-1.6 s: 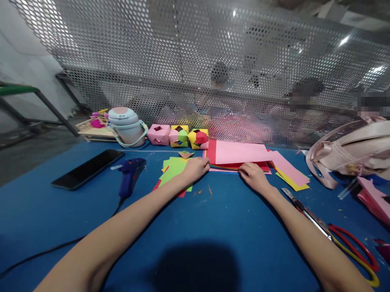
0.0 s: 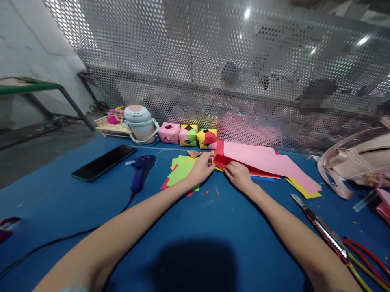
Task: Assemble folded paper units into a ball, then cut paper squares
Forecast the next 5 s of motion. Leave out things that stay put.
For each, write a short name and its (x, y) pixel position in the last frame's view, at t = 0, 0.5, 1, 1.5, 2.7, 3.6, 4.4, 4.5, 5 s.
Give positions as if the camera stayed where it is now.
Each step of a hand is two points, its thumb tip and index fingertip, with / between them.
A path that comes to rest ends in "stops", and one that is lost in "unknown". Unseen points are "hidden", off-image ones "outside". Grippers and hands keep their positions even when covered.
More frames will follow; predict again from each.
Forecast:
large yellow paper sheet: (220, 169) (220, 167) (220, 165) (221, 164) (221, 161) hidden (255, 176) (255, 177) (265, 177)
large blue paper sheet: hidden hidden hidden hidden hidden (219, 167) (218, 167) (219, 167) (225, 177)
left hand: (213, 164)/(217, 157) (214, 165)/(216, 156) (215, 166)/(216, 157) (217, 163)/(216, 156) (217, 161)/(217, 158) (211, 156)/(214, 152) (211, 162)/(219, 156) (210, 164)/(219, 156) (208, 165)/(220, 158)
right hand: (224, 169)/(225, 170) (225, 168)/(225, 169) (225, 168)/(223, 169) (223, 169)/(223, 169) (224, 167)/(222, 169) (226, 168)/(224, 170) (226, 169)/(225, 172) (227, 169)/(225, 171) (236, 173)/(233, 177)

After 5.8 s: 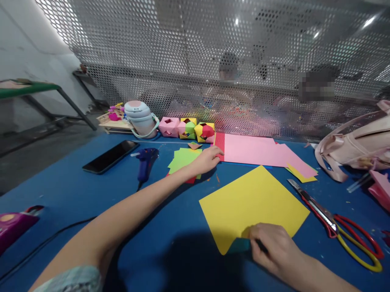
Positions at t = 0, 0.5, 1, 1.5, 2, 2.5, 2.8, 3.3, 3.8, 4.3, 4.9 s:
large yellow paper sheet: (254, 207) (255, 203) (255, 203) (256, 204) (256, 204) (257, 205) (261, 200) (263, 190) (257, 222) stops
large blue paper sheet: (240, 245) (237, 235) (239, 233) (239, 237) (238, 241) (245, 241) (255, 230) (263, 218) hidden hidden hidden
left hand: (217, 158)/(224, 158) (211, 186)/(220, 187) (223, 242)/(224, 235) (226, 237)/(225, 242) (224, 238)/(223, 241) (215, 236)/(228, 221) (208, 190)/(213, 185) (213, 186)/(213, 187) (216, 196)/(215, 189) (213, 195)/(215, 192) (213, 194)/(216, 192)
right hand: (255, 239)/(250, 249) (244, 239)/(248, 241) (244, 228)/(249, 237) (245, 231)/(251, 245) (243, 243)/(242, 240) (249, 235)/(253, 241) (263, 220)/(267, 224) (273, 207)/(271, 208) (263, 213)/(266, 227) (269, 207)/(256, 192) (268, 195)/(263, 201)

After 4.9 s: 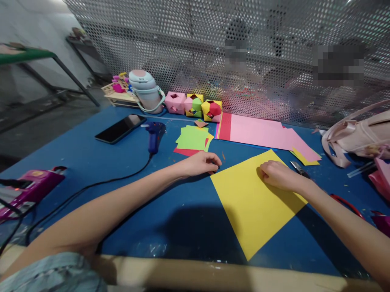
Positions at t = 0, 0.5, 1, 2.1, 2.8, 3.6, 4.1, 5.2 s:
large yellow paper sheet: (257, 195) (259, 196) (260, 197) hidden (258, 140) stops
large blue paper sheet: hidden hidden (225, 176) (259, 196) (259, 196) (267, 197) (260, 189) (262, 197)
left hand: (219, 169)/(222, 168) (223, 170)/(225, 168) (226, 177)/(235, 168) (238, 260)/(250, 253) (234, 227)/(235, 208) (222, 170)/(227, 158) (215, 164)/(219, 164) (221, 167)/(227, 157)
right hand: (270, 175)/(264, 180) (270, 175)/(265, 179) (259, 173)/(250, 162) unknown

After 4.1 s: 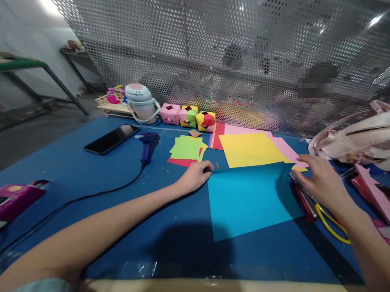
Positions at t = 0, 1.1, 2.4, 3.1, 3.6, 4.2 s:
large blue paper sheet: (253, 197) (255, 205) (248, 182) (252, 184) stops
left hand: (209, 173)/(212, 174) (215, 176)/(220, 166) (207, 174)/(207, 176) (201, 177)/(205, 178) stops
right hand: (289, 171)/(291, 163) (253, 164)/(258, 167) (254, 190)/(244, 188) (254, 201)/(248, 201) (256, 204)/(250, 203) (258, 205)/(252, 205)

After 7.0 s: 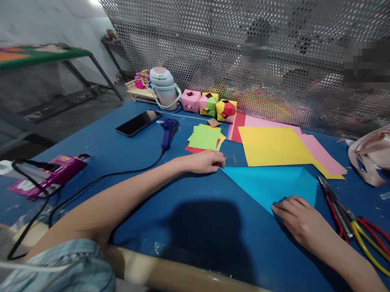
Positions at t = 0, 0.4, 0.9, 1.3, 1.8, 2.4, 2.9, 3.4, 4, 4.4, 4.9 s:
left hand: (216, 168)/(222, 172) (221, 168)/(220, 172) (217, 166)/(222, 171) (217, 167)/(222, 171) (239, 181)/(237, 181) (247, 207)/(238, 187) (242, 194)/(229, 182) (248, 193)/(231, 179) (243, 185)/(237, 178) (253, 195)/(233, 180) (253, 194)/(237, 176)
right hand: (281, 214)/(271, 211) (282, 214)/(271, 210) (282, 214)/(270, 211) (283, 215)/(273, 212) (282, 215)/(272, 212) (283, 215)/(269, 210) (283, 215)/(272, 213) (279, 215)/(270, 212) (239, 180)/(232, 166) (251, 184)/(253, 166) (266, 176)/(272, 161)

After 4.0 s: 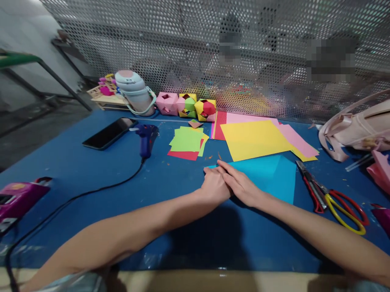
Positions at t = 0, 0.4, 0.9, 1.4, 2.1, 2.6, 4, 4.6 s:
large blue paper sheet: (267, 178) (266, 180) (264, 181) (266, 180) (265, 183) (266, 184) (244, 158) (269, 135)
left hand: (231, 180)/(224, 174) (241, 188)/(221, 177) (241, 187)/(224, 172) (241, 186)/(236, 176) (229, 182)/(213, 173) (224, 171)/(222, 165) (238, 159)/(235, 161) (215, 140)/(218, 141)
right hand: (224, 175)/(218, 163) (238, 177)/(239, 160) (251, 168)/(255, 153) (239, 180)/(233, 165) (267, 160)/(266, 156) (270, 161)/(268, 160) (254, 154)/(256, 163) (329, 136)/(327, 142)

